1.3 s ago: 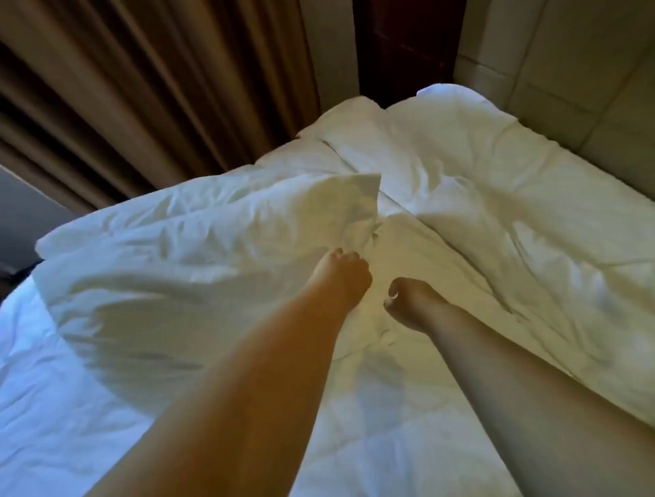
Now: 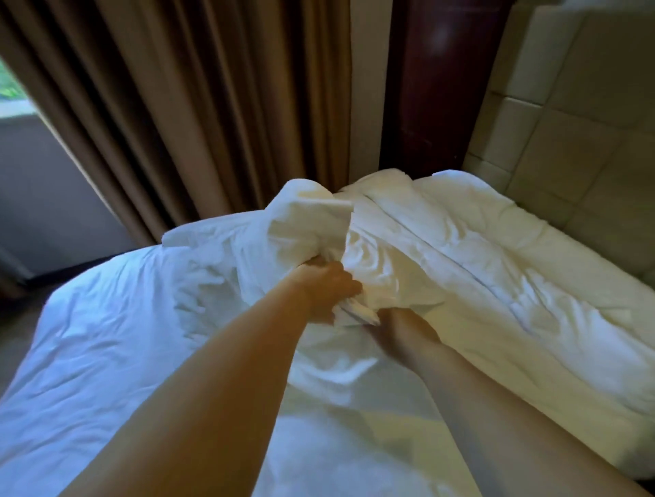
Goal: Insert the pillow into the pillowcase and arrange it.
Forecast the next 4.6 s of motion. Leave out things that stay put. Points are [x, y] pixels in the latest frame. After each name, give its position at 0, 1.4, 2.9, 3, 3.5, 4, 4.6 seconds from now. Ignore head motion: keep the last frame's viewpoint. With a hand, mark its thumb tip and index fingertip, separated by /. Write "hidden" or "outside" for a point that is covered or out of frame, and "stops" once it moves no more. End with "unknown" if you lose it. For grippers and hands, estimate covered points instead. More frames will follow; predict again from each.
white pillow in pillowcase: [297, 251] outside outside outside outside [526, 137] [514, 153]
left hand: [339, 318]/[352, 293] outside outside outside outside [603, 3]/outside [530, 45]/[527, 40]
right hand: [363, 319]/[369, 329] outside outside outside outside [654, 8]/[639, 11] [590, 46]/[592, 52]

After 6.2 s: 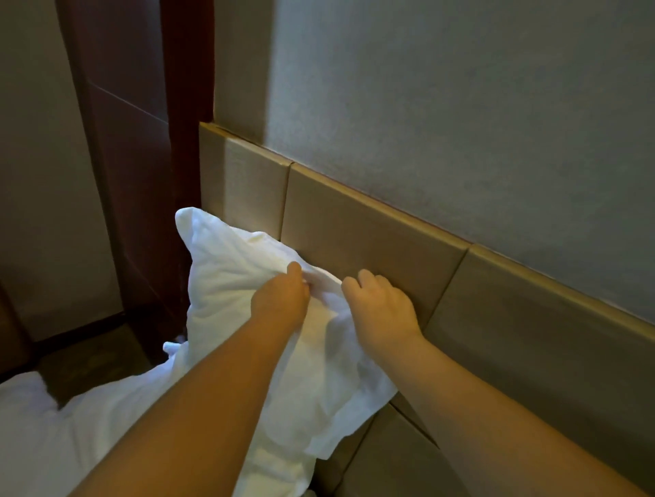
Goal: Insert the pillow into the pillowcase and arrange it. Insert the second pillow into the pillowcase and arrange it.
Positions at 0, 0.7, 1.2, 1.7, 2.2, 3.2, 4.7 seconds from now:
white pillow in pillowcase: [302, 364] [261, 383] [261, 383] [259, 383] [266, 376] [273, 363] [273, 363]
left hand: [302, 278]/[294, 277] [224, 444]/[223, 434] outside outside outside outside unknown
right hand: [352, 305]/[346, 289] outside outside outside outside outside unknown

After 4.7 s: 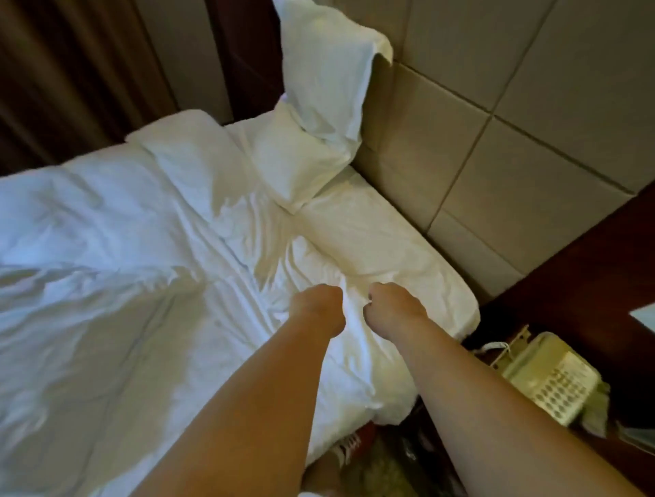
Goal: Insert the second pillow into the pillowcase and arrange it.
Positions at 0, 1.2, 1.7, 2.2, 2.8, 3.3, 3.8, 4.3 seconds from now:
white pillow in pillowcase: [92, 364] outside outside [20, 279] [288, 152] [319, 174] [362, 76] [385, 64]
left hand: [330, 309]/[333, 301] [70, 378]/[34, 370] [49, 363]/[57, 367] [3, 191]/[24, 223] outside [274, 57]/[254, 28] outside outside
right hand: [377, 306]/[372, 305] [72, 370]/[92, 381] [78, 352]/[86, 364] [12, 155]/[14, 170] outside [309, 79]/[349, 30] outside outside

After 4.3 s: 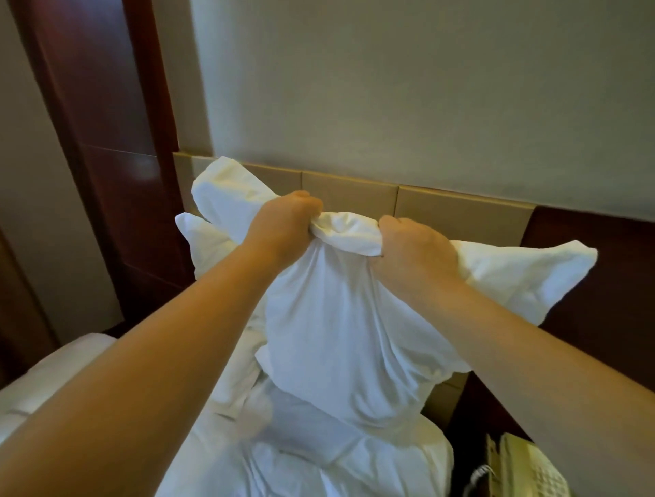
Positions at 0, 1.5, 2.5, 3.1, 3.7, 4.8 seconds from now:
white pillow in pillowcase: [353, 323] [416, 309] [333, 349] [326, 361] [368, 371] [391, 394]
left hand: [311, 225]/[306, 226] [362, 249]/[358, 239] [254, 422]/[249, 402] [244, 436]/[237, 424] [364, 496]/[362, 496] outside
right hand: [378, 243]/[380, 237] [405, 259]/[408, 254] [270, 397]/[272, 393] [262, 407]/[258, 409] outside outside

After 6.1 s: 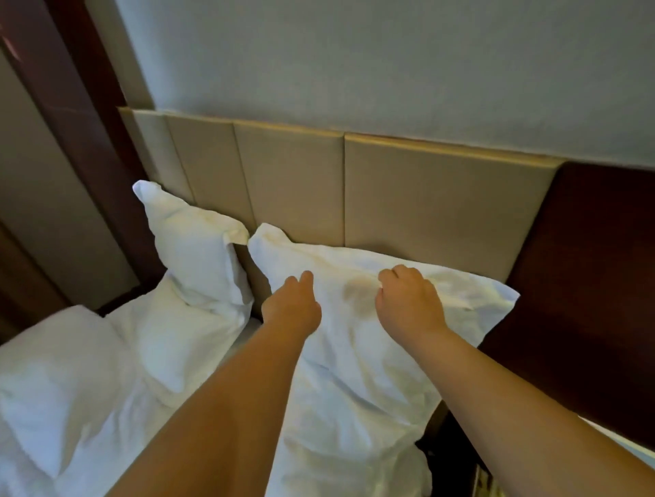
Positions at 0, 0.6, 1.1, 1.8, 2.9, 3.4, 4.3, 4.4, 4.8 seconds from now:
white pillow in pillowcase: [189, 287] [189, 287] [189, 287] [189, 287] [231, 282] [196, 254] [195, 284] stops
white pillow in pillowcase: [363, 374] [345, 336] [346, 341] [306, 292] [306, 292] [306, 292] [338, 340] [340, 342] [350, 325]
left hand: [305, 293]/[308, 272] [301, 260]/[310, 241] [303, 249]/[305, 236] [235, 226]/[230, 211] [210, 202]/[206, 202] [231, 194]/[223, 181] [289, 267]/[291, 263] [291, 266]/[290, 261] [289, 219]/[280, 206]
right hand: [387, 290]/[384, 285] [337, 259]/[341, 245] [327, 268]/[327, 259] [262, 230]/[264, 220] [225, 200]/[219, 200] [262, 201]/[254, 195] [303, 259]/[309, 253] [308, 259]/[311, 256] [320, 229]/[317, 220]

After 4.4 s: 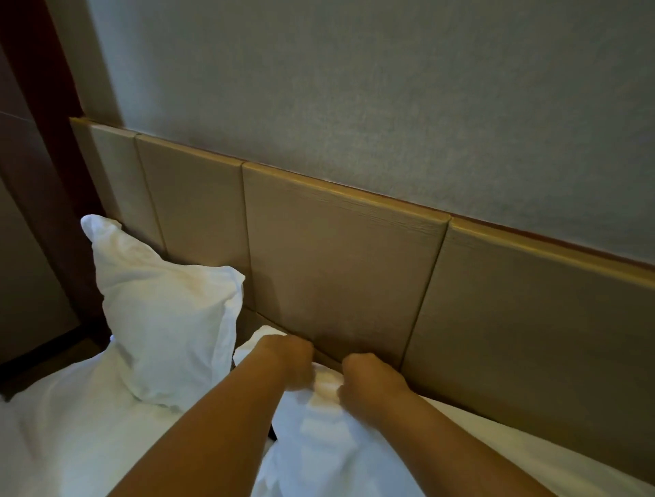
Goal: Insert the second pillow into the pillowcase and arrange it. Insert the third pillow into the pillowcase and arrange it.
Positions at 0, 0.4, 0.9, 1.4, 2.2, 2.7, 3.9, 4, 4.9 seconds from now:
white pillow in pillowcase: [353, 456] [364, 427] [396, 472] [396, 472] hidden hidden hidden hidden hidden
left hand: [313, 385]/[308, 369] [318, 317]/[304, 294] [489, 478]/[476, 439] unknown
right hand: [345, 384]/[346, 374] [375, 349]/[369, 331] outside unknown

